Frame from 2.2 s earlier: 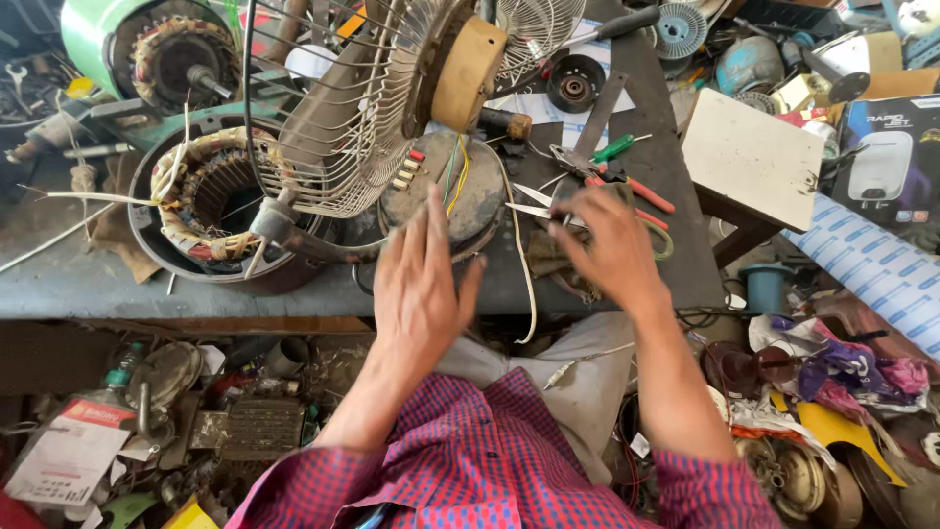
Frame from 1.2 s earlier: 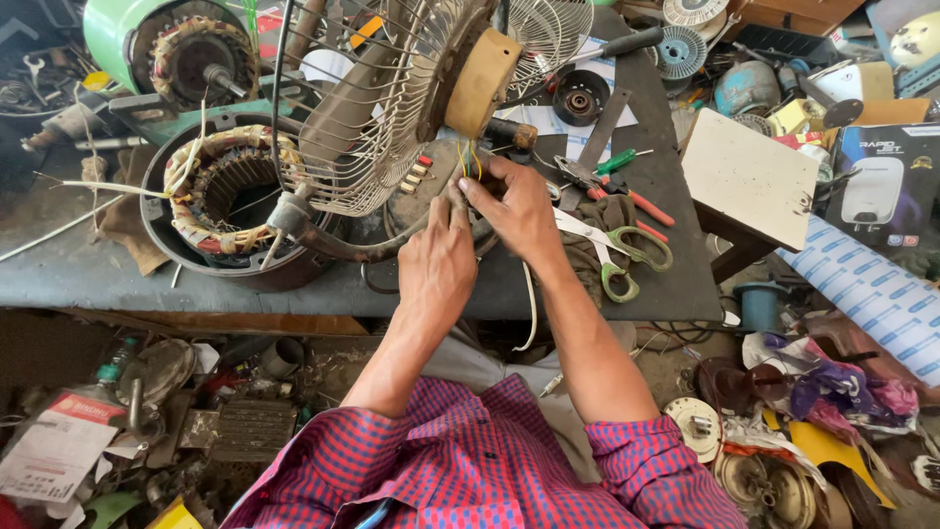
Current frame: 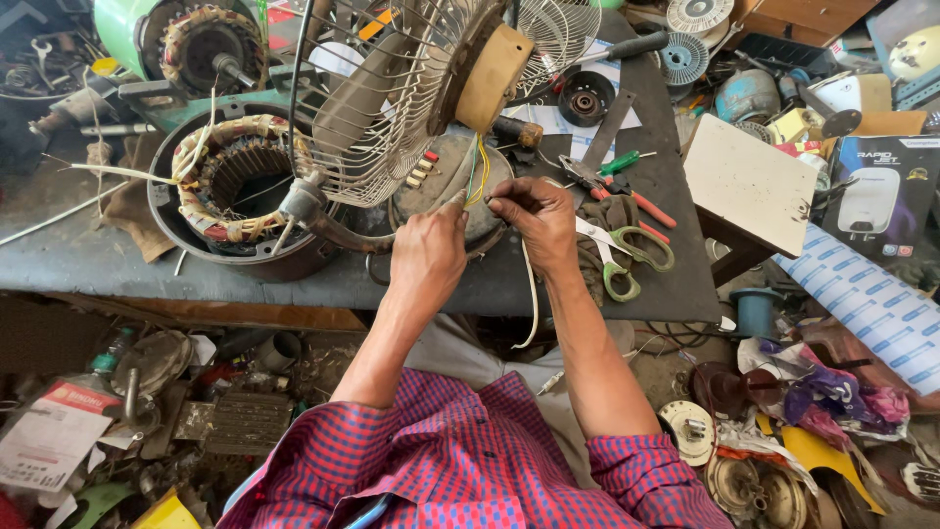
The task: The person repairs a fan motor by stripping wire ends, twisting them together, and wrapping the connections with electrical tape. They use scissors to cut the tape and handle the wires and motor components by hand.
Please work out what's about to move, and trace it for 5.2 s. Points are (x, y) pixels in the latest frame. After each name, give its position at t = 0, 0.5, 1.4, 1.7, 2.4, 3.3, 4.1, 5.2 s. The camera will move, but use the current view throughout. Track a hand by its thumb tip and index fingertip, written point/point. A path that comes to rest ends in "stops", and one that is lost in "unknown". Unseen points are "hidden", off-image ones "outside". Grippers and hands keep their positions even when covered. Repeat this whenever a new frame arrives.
yellow and green wire bundle: (479, 178) (477, 184) (493, 175) (491, 177) (498, 177) (497, 175) (493, 176) (490, 172)
left hand: (462, 214)/(464, 205) (460, 240)/(436, 164) (455, 237)/(448, 172) (479, 234)/(462, 202) (477, 224)/(462, 187) (484, 207)/(474, 205) (484, 215)/(473, 220) (475, 217)/(465, 153)
right hand: (493, 204)/(498, 192) (495, 204)/(494, 194) (506, 201)/(500, 191) (492, 210)/(489, 189) (494, 200)/(485, 154) (490, 205)/(500, 139) (532, 171)/(518, 148) (473, 189)/(484, 148)

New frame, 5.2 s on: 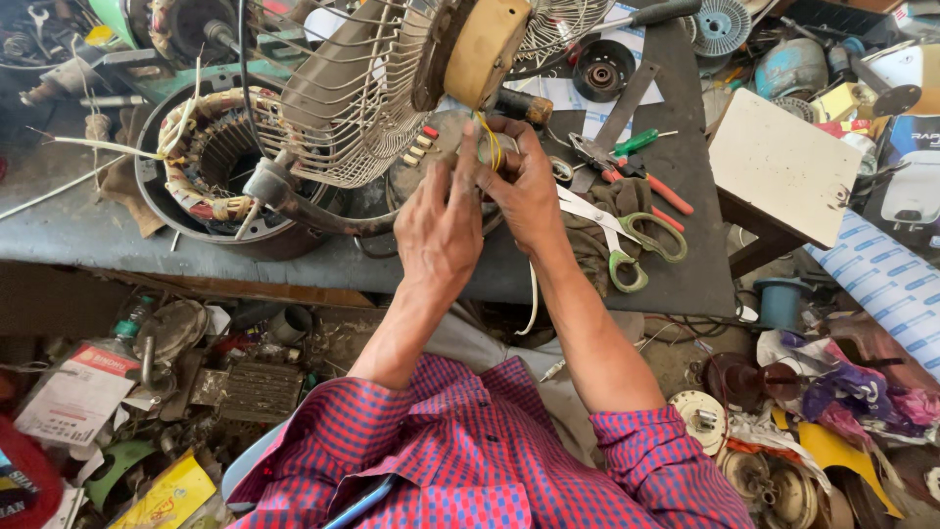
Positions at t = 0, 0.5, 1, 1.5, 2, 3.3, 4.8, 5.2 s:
left hand: (473, 197)/(460, 128) (463, 188)/(443, 124) (463, 193)/(447, 128) (459, 189)/(435, 134) (460, 194)/(440, 142) (455, 187)/(433, 132) (453, 186)/(428, 140) (456, 189)/(430, 141)
right hand: (472, 167)/(486, 122) (488, 175)/(496, 122) (471, 192)/(494, 132) (471, 198)/(500, 135) (478, 177)/(493, 124) (465, 166)/(478, 130) (467, 189)/(489, 156) (463, 192)/(493, 137)

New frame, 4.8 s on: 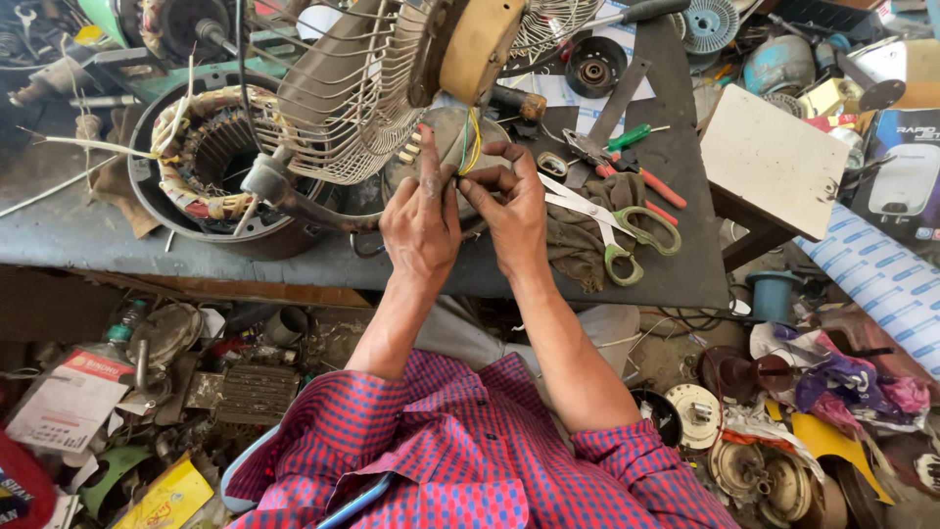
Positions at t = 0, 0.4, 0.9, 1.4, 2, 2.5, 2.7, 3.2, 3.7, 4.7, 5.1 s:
table fan with wire cage: (407, 73) (407, 73) (407, 73) (407, 73) (406, 76) (404, 77) (405, 77) (403, 78) (394, 85) (402, 85) (428, 107)
yellow and green wire bundle: (470, 147) (470, 148) (473, 146) (474, 142) (475, 145) (474, 138) (476, 128) (473, 121) (475, 118) (466, 176) (492, 176)
left hand: (448, 182)/(423, 135) (451, 185)/(425, 137) (448, 186)/(405, 118) (447, 179)/(424, 129) (454, 186)/(402, 111) (449, 191)/(394, 114) (452, 196)/(396, 119) (446, 212)/(418, 150) (431, 239)/(426, 169) (392, 222)/(372, 182) (419, 274)/(418, 251)
right hand: (462, 185)/(484, 152) (458, 188)/(487, 132) (461, 177)/(484, 117) (452, 161)/(468, 106) (477, 144)/(482, 107) (472, 177)/(460, 164) (485, 176)/(461, 166) (473, 189)/(457, 176) (475, 184)/(455, 175) (486, 172)/(471, 168) (511, 189)/(504, 173)

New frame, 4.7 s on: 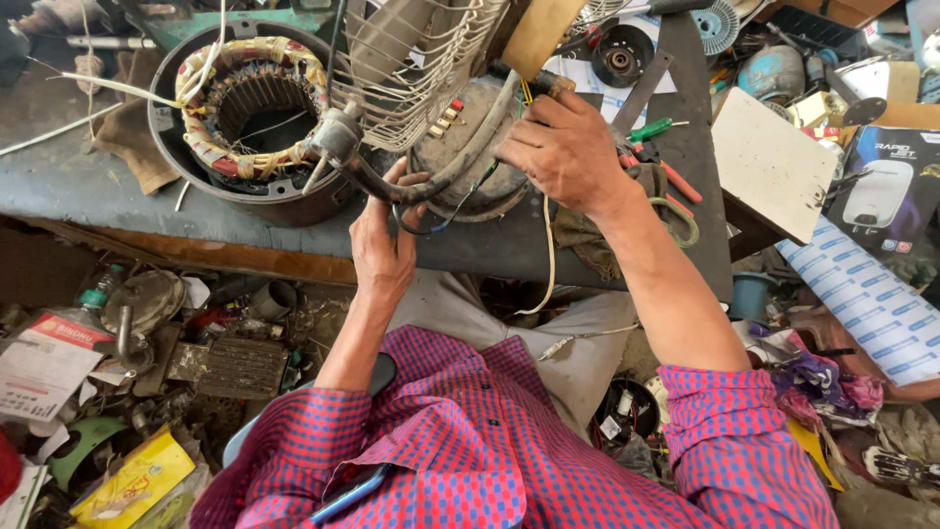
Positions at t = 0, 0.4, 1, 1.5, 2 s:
table fan with wire cage: (455, 56) (486, 83) (520, 96) (526, 86) (529, 88)
yellow and green wire bundle: (496, 159) (528, 161) (541, 247) (547, 235) (547, 233)
left hand: (417, 200)/(400, 157) (440, 255)/(444, 232) (488, 285)/(495, 251) (420, 217)/(427, 195) (457, 111)/outside
right hand: (517, 157)/(501, 151) (545, 176)/(542, 159) (529, 249)/(543, 227) (531, 243)/(533, 218) (533, 242)/(532, 215)

